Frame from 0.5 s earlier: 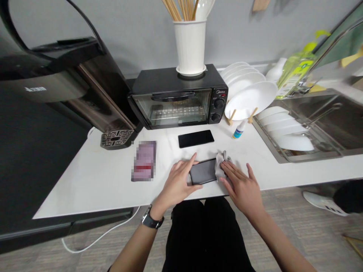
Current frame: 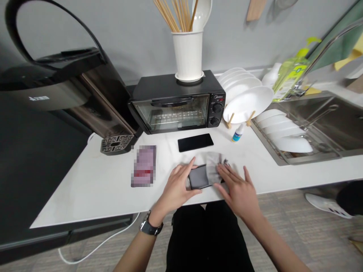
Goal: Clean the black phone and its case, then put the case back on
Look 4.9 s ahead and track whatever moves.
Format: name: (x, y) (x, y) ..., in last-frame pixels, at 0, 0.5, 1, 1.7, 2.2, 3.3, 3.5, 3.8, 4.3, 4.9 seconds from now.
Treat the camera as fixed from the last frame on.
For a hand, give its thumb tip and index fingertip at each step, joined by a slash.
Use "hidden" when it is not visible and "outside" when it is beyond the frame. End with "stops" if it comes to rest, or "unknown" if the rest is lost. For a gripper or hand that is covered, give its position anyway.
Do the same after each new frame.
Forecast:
gray cleaning cloth: (216, 166) (206, 170) (202, 174) (214, 167) (216, 167) (198, 177) (202, 170) (209, 177) (217, 165) (203, 176)
right hand: (214, 185)/(214, 169) (207, 186)/(206, 170) (202, 193)/(202, 176) (203, 188)/(209, 169) (201, 197)/(209, 173) (188, 205)/(192, 181) (195, 190)/(195, 174) (213, 194)/(207, 181) (213, 184)/(212, 170) (198, 198)/(199, 179)

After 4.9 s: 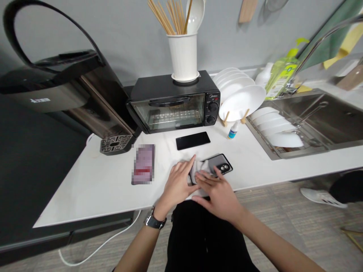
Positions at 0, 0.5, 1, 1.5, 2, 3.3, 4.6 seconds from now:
gray cleaning cloth: (201, 172) (199, 171) (199, 169) (202, 166) (203, 162) (199, 173) (212, 165)
right hand: (197, 193)/(197, 175) (195, 194)/(194, 176) (195, 185)/(195, 172) (201, 180)/(200, 170) (202, 177)/(201, 165) (196, 192)/(194, 178) (202, 184)/(206, 167)

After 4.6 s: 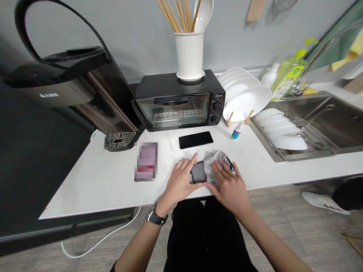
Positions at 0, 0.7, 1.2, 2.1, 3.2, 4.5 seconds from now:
gray cleaning cloth: (214, 164) (204, 163) (207, 162) (216, 160) (218, 158) (210, 163)
left hand: (201, 182)/(197, 153) (202, 183)/(196, 153) (200, 182)/(195, 153) (202, 183)/(197, 152) (202, 183)/(196, 153) (195, 173)/(198, 169)
right hand: (204, 183)/(208, 166) (203, 178)/(203, 166) (203, 176)/(203, 164) (215, 170)/(215, 159) (219, 173)/(217, 162) (204, 174)/(200, 169)

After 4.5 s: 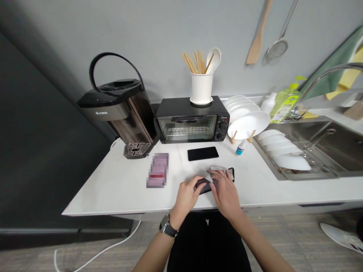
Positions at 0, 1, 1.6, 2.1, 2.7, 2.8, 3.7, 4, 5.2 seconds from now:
black-rimmed phone case: (214, 181) (211, 176) stops
gray cleaning cloth: (216, 174) (210, 178) (204, 188) (205, 183) (215, 170) (221, 167) (221, 170) (204, 181) (199, 181)
left hand: (202, 184)/(205, 180) (197, 184)/(203, 182) (194, 186)/(199, 187) (193, 189)/(200, 187) (200, 182)/(205, 183) (201, 182)/(207, 180) (201, 181)/(206, 178) (198, 185)/(202, 185) (198, 185)/(201, 187)
right hand: (211, 184)/(207, 179) (199, 192)/(204, 172) (192, 204)/(194, 178) (198, 196)/(194, 178) (203, 183)/(208, 164) (203, 182)/(211, 163) (208, 177)/(217, 165) (197, 193)/(201, 175) (190, 195)/(196, 173)

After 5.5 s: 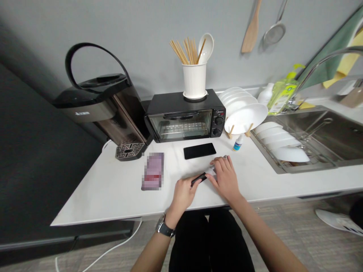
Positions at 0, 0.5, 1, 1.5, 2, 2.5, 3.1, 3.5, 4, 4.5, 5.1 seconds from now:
black-rimmed phone case: (208, 174) (208, 175) (208, 176) (208, 176) (207, 176) (207, 175) (209, 172) (197, 173) (207, 176) stops
gray cleaning cloth: (213, 168) (212, 169) (215, 170) (215, 170) (214, 169) (211, 169) (197, 179) (211, 174) (211, 160) (210, 167) (201, 171)
left hand: (198, 180)/(203, 179) (199, 180)/(202, 179) (199, 180)/(202, 180) (199, 180)/(202, 180) (198, 180)/(201, 181) (197, 181)/(200, 183) (197, 182)/(198, 188) (202, 173)/(202, 173) (207, 174)/(209, 178) unknown
right hand: (204, 174)/(208, 166) (203, 174)/(209, 164) (199, 180)/(208, 161) (198, 181)/(208, 162) (197, 183)/(205, 164) (193, 188)/(201, 166) (190, 195)/(189, 175) (213, 172)/(208, 175) (210, 169)/(202, 166) (204, 175)/(198, 169) (202, 178)/(198, 166)

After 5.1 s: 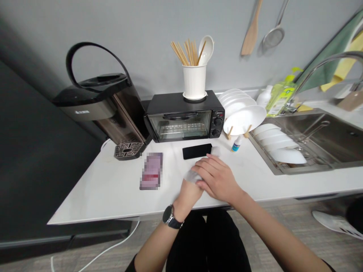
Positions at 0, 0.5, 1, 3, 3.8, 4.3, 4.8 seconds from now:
black-rimmed phone case: (206, 178) (206, 179) (208, 174) hidden (209, 172) (210, 171) hidden
gray cleaning cloth: (199, 171) (208, 169) (210, 167) (208, 162) (206, 168) (209, 166) (205, 177)
right hand: (200, 177)/(196, 166) (203, 172)/(198, 165) (204, 168)/(200, 165) (202, 168)/(195, 160) (206, 160)/(199, 160) (211, 159)/(202, 161) (204, 171)/(195, 167)

